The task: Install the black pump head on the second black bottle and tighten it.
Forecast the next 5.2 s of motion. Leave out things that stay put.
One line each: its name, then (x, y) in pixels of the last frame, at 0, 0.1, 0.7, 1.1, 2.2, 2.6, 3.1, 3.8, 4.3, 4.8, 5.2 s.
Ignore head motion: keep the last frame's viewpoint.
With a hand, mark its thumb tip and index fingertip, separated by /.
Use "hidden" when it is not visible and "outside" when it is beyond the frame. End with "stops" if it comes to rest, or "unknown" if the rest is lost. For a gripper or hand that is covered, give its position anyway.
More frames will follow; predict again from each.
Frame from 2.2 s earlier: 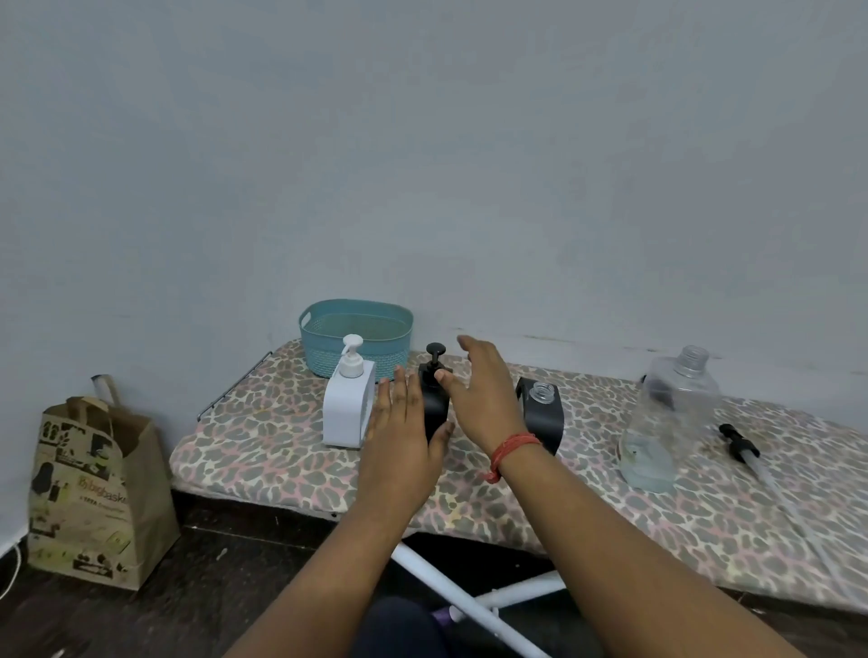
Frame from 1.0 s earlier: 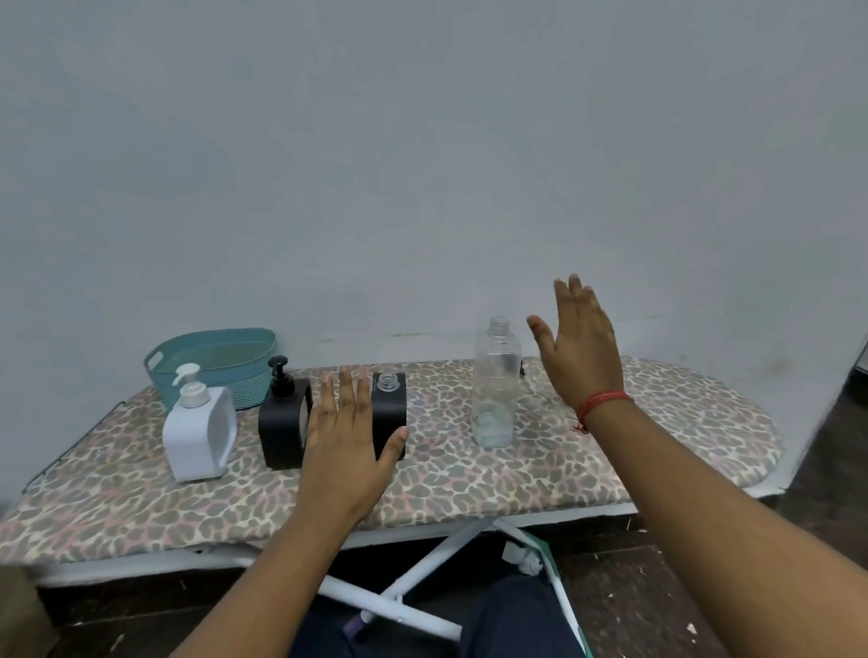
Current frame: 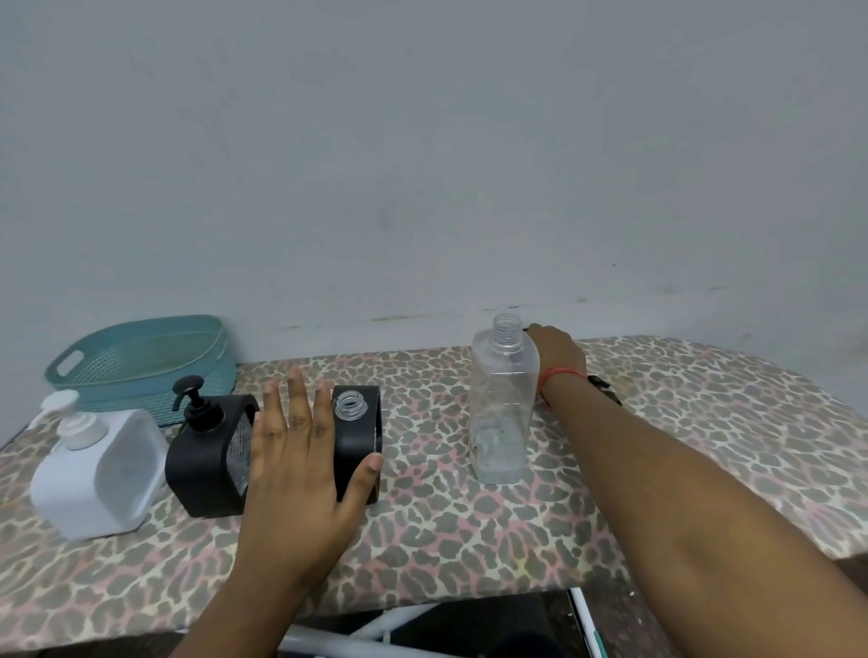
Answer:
black pump head with short tube: (528, 327) (528, 325) (579, 193) (354, 192) (340, 383) (348, 387) (342, 386) (348, 385) stops
left hand: (372, 453)/(317, 382) (369, 454)/(312, 381) (331, 496)/(263, 388) (308, 501)/(244, 385) (364, 447)/(304, 381) (384, 454)/(348, 378) (384, 455)/(351, 383) (384, 457)/(352, 384) (383, 458)/(349, 377) (385, 458)/(350, 383) (380, 461)/(349, 388)
right hand: (526, 346)/(531, 348) (527, 339)/(535, 339) (557, 219)/(583, 202) (342, 223)/(378, 195) (338, 406)/(347, 383) (344, 412)/(353, 388) (350, 406)/(362, 391) (347, 409)/(347, 376) (342, 405)/(339, 384) (339, 402)/(327, 380) (330, 403)/(347, 391)

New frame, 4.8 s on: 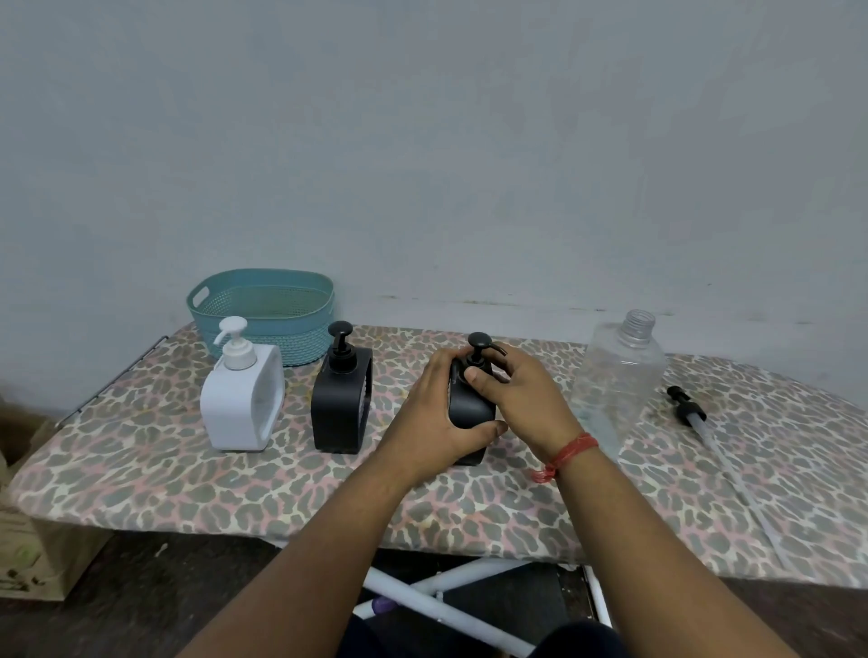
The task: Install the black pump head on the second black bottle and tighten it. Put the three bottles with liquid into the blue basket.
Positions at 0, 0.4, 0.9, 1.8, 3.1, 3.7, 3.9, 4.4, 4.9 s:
white pump bottle: (241, 399) (241, 399) (241, 399) (241, 399) (244, 383) (221, 271) (257, 244) (291, 288) (293, 305)
black dispenser bottle: (471, 407) (466, 408) (467, 408) (453, 415) stops
left hand: (504, 424)/(477, 352) (497, 426)/(476, 355) (496, 425)/(471, 357) (422, 446)/(395, 348) (220, 377)/(239, 354) (194, 243)/(225, 237) (237, 222)/(255, 216) (281, 278)/(288, 273) (285, 300)/(285, 301)
right hand: (465, 367)/(460, 344) (453, 367)/(467, 359) (457, 368)/(468, 357) (440, 423)/(497, 331) (220, 381)/(236, 352) (203, 253)/(220, 252) (254, 228)/(269, 224) (285, 279)/(302, 275) (295, 300)/(312, 287)

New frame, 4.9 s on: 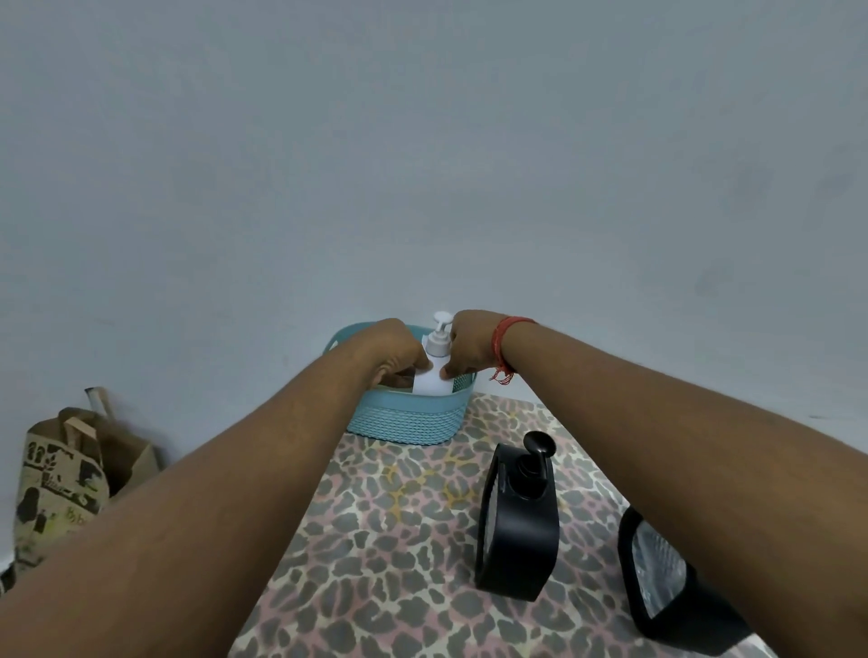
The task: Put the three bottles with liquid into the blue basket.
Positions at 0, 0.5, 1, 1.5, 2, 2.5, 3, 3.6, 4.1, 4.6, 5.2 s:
black dispenser bottle: (518, 524) (518, 524) (518, 524) (513, 541) (381, 337) (379, 336) (374, 355) (397, 361) (406, 358) stops
black dispenser bottle: (674, 586) (674, 586) (674, 586) (674, 586) (674, 586) (674, 586) (674, 586) (674, 586) (674, 586) (674, 586) (714, 578)
left hand: (425, 368)/(422, 367) (417, 324)/(400, 307) (475, 484)/(447, 438) (501, 503)/(526, 471) (363, 312)/(397, 297) (368, 324)/(385, 324) (369, 343)/(383, 346) (372, 356)/(382, 357) (503, 405)/(483, 368) (695, 551)/(629, 481) (694, 541)/(700, 484)
right hand: (439, 370)/(461, 358) (496, 297)/(513, 285) (589, 476)/(587, 453) (537, 500)/(512, 488) (391, 312)/(390, 302) (386, 316)/(393, 308) (383, 347)/(391, 334) (408, 392)/(395, 363) (624, 460)/(619, 400) (809, 587)/(799, 542) (711, 556)/(697, 510)

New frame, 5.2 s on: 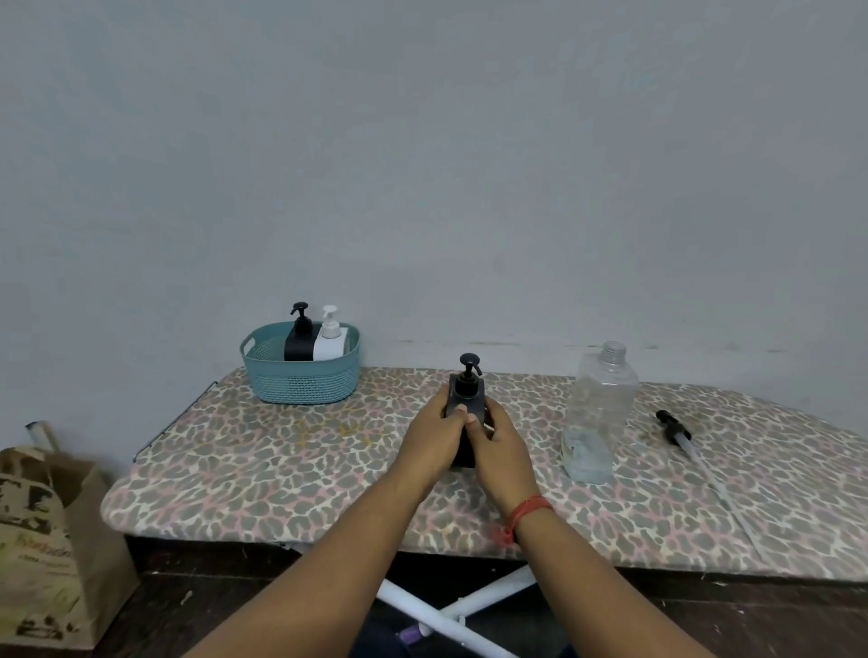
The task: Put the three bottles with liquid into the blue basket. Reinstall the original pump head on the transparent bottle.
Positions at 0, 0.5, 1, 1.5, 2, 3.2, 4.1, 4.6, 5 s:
black dispenser bottle: (467, 419) (267, 329) (255, 315) (265, 341) (272, 344) stops
black pump head with short tube: (468, 374) (264, 288) (254, 276) (262, 309) (272, 320) stops
transparent plastic bottle: (598, 414) (598, 414) (598, 414) (598, 414) (598, 414) (598, 414) (598, 414) (575, 400) (463, 396)
left hand: (461, 405)/(470, 376) (257, 323)/(276, 305) (250, 306)/(264, 302) (261, 334)/(270, 324) (254, 345)/(257, 337) (438, 448)/(408, 379) (602, 440)/(553, 397) (570, 444)/(548, 399) (462, 441)/(448, 399)
right hand: (467, 409)/(464, 389) (263, 329)/(258, 312) (256, 314)/(251, 302) (267, 351)/(275, 319) (272, 366)/(272, 346) (475, 473)/(496, 404) (605, 461)/(623, 420) (572, 449)/(586, 412) (467, 447)/(473, 409)

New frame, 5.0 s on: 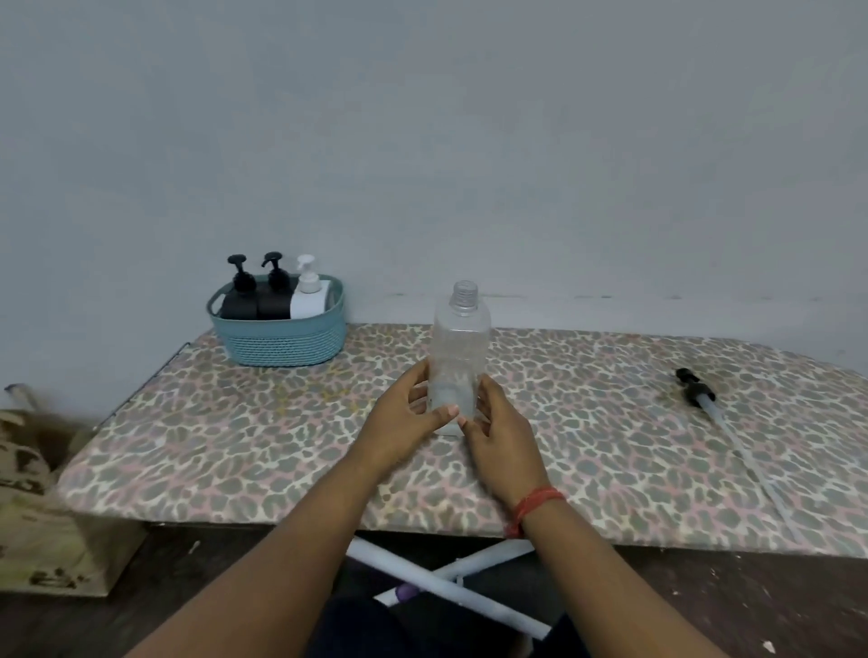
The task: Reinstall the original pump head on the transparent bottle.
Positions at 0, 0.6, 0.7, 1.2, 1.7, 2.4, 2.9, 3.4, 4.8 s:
black pump head with long tube: (696, 389) (696, 389) (693, 386) (682, 370) (608, 198) (624, 116) (550, 122) (465, 271) (460, 278)
left hand: (458, 408)/(442, 360) (459, 406)/(416, 355) (456, 408)/(413, 353) (454, 410)/(410, 351) (452, 407)/(408, 355) (455, 415)/(423, 356) (454, 416)/(421, 358) (465, 390)/(416, 336) (475, 377)/(436, 326)
right hand: (463, 414)/(470, 372) (620, 381)/(631, 360) (664, 376)/(686, 361) (683, 382)/(691, 387) (598, 207)/(609, 210) (617, 121)/(623, 131) (539, 142)/(552, 129) (459, 287)/(468, 270) (443, 297)/(453, 262)

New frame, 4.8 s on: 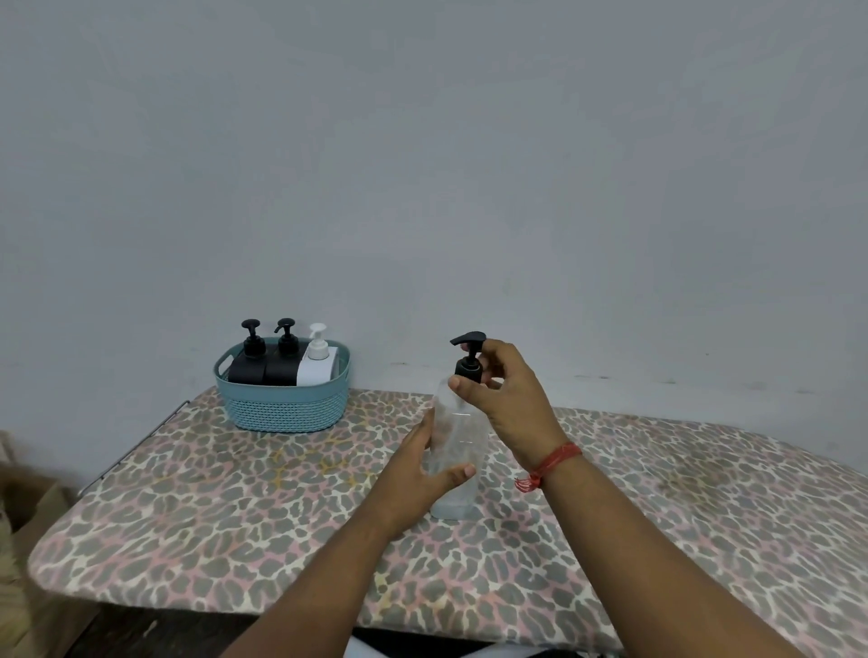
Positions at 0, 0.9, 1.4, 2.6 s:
transparent plastic bottle: (460, 445) (462, 445) (458, 445) (402, 377)
black pump head with long tube: (469, 361) (476, 365) (468, 363) (406, 313)
left hand: (480, 460)/(441, 402) (479, 462)/(441, 401) (477, 461)/(440, 402) (390, 420)/(379, 377)
right hand: (453, 378)/(463, 345) (444, 374)/(465, 345) (461, 373)/(461, 344) (401, 427)/(407, 395)

